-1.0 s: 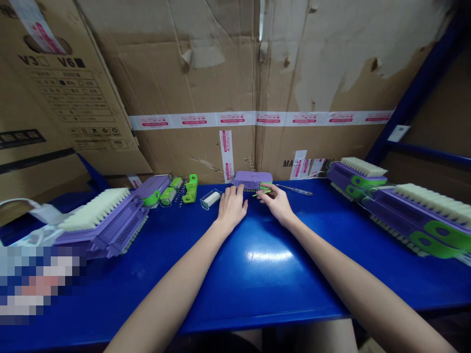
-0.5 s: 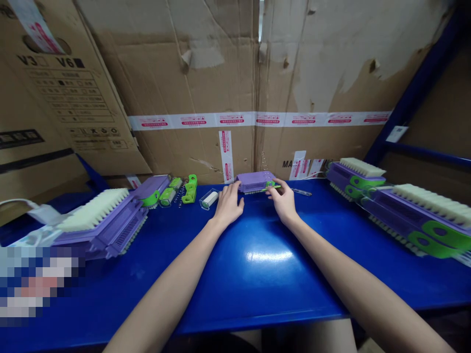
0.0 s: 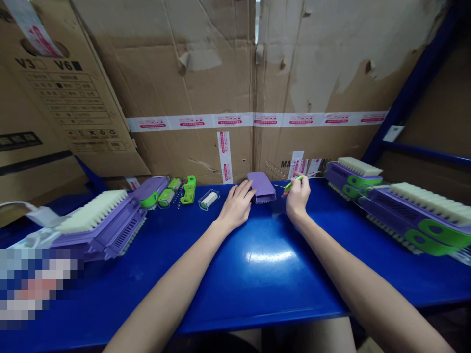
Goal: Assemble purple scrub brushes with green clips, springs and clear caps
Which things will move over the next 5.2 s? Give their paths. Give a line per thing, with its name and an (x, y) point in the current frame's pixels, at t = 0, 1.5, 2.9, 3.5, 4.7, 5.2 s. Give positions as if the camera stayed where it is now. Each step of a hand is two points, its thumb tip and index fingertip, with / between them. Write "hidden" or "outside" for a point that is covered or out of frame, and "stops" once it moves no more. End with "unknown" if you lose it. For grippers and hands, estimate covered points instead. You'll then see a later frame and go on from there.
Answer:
purple scrub brush: (261, 186) (256, 188) (255, 193) (254, 192) (256, 195) (259, 195)
green clip with spring: (291, 185) (313, 187) (277, 193) (278, 194) (281, 195) hidden
left hand: (248, 203)/(256, 192) (245, 198)/(243, 180) (247, 202)/(244, 181) (246, 202)/(243, 181) (249, 199)/(241, 185) (252, 202)/(244, 187)
right hand: (293, 179)/(293, 172) (313, 180)/(306, 180) (275, 185)/(271, 184) (275, 190)/(275, 183) (277, 186)/(279, 186) (277, 185)/(278, 186)

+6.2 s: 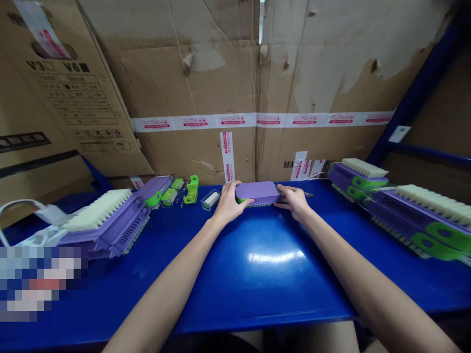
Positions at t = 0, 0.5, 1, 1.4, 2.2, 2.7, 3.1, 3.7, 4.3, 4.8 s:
purple scrub brush: (258, 193) (257, 192) (258, 191) (268, 182) (260, 198) (260, 201) (262, 199) (262, 200) (262, 198) (260, 195)
small white brush head: (210, 202) (210, 202) (210, 202) (210, 202) (210, 202) (210, 202) (211, 200) (211, 199) (213, 192) (228, 190)
clear plastic cap: (210, 201) (210, 201) (210, 201) (210, 201) (210, 201) (210, 201) (214, 196) (219, 190) (213, 197) (207, 203)
left hand: (252, 200)/(243, 184) (252, 200)/(244, 184) (253, 203)/(245, 184) (253, 204)/(250, 183) (245, 198)/(249, 196) (239, 200)/(244, 190) (222, 196)/(219, 188) (217, 181)/(219, 188) (221, 188)/(212, 190) (237, 184)/(235, 190)
right hand: (278, 186)/(277, 190) (279, 189)/(277, 190) (271, 187)/(270, 191) (275, 184)/(272, 179) (259, 198)/(259, 183) (264, 197)/(268, 184) (264, 201)/(268, 186) (264, 200)/(267, 186) (263, 208)/(264, 186) (265, 202)/(262, 179)

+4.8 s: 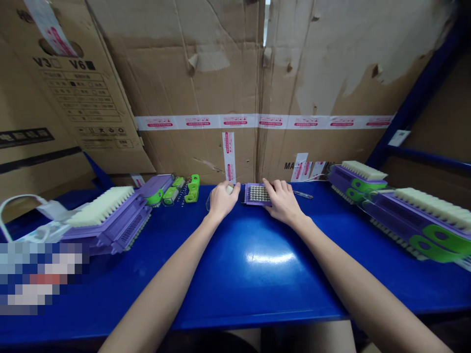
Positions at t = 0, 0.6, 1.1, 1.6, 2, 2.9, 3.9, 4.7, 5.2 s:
small white brush head: (230, 189) (237, 193) (237, 198) stops
left hand: (238, 184)/(236, 190) (242, 189)/(240, 186) (241, 188)/(236, 185) (244, 191)/(239, 185) (246, 194)/(241, 184) (245, 192)/(241, 185) (240, 189)/(239, 183) (242, 193)/(240, 187) (237, 183)/(241, 184)
right hand: (265, 202)/(263, 179) (266, 204)/(263, 188) (258, 207)/(258, 181) (258, 206)/(258, 181) (259, 206)/(258, 181) (257, 208)/(256, 182) (257, 209)/(257, 182) (255, 209)/(257, 184) (256, 208)/(257, 186)

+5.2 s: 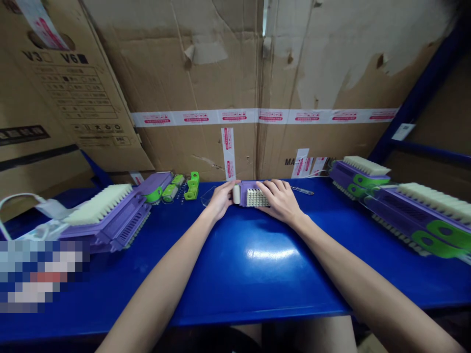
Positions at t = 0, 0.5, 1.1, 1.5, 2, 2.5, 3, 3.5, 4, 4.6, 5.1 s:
small white brush head: (236, 194) (237, 192) (242, 188) (244, 185) (243, 187) (238, 191) stops
clear plastic cap: (206, 197) (206, 197) (206, 197) (213, 194) (221, 190) (228, 187) (230, 189) (231, 187) (233, 189) (236, 190) (237, 193)
left hand: (236, 180)/(241, 181) (238, 181)/(246, 187) (235, 170)/(238, 186) (220, 171)/(221, 185) (222, 194)/(221, 183) (235, 189)/(229, 179) (230, 182)/(229, 173) (234, 183)/(232, 175) (241, 188)/(234, 178) (243, 189)/(235, 180) (244, 192)/(239, 180)
right hand: (257, 205)/(257, 183) (257, 203)/(258, 182) (259, 200)/(261, 179) (262, 197)/(265, 175) (262, 199)/(264, 176) (257, 202)/(259, 179) (257, 202)/(259, 178) (258, 200)/(260, 177) (259, 200)/(261, 178) (259, 202)/(259, 179) (259, 203)/(257, 182)

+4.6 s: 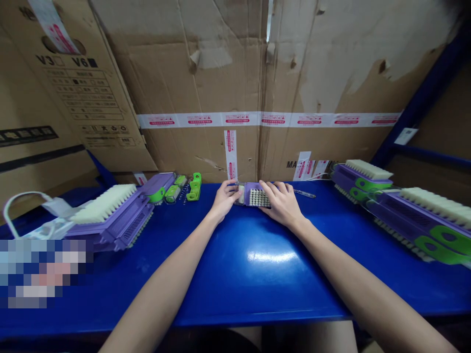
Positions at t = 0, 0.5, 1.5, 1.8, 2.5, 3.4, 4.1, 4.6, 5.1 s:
left hand: (245, 191)/(237, 182) (246, 194)/(240, 182) (248, 198)/(244, 186) (249, 197)/(246, 188) (249, 197)/(246, 188) (249, 197)/(247, 188) (249, 195)/(245, 188) (249, 194)/(244, 190) (248, 195)/(243, 190)

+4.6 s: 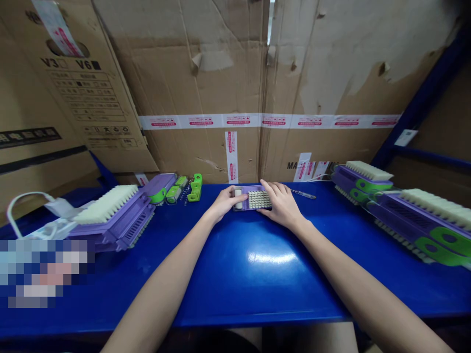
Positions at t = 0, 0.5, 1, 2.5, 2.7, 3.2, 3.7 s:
purple scrub brush: (257, 198) (256, 199) (256, 198) (245, 201) (244, 201) (237, 199) (233, 194)
left hand: (249, 195)/(245, 191) (249, 196)/(243, 191) (249, 192)/(243, 188) (247, 186)/(234, 179) (249, 191)/(234, 182) (238, 183)/(231, 189) (231, 186)/(231, 189)
right hand: (258, 208)/(260, 180) (258, 209)/(260, 181) (257, 207)/(262, 178) (268, 187)/(262, 188) stops

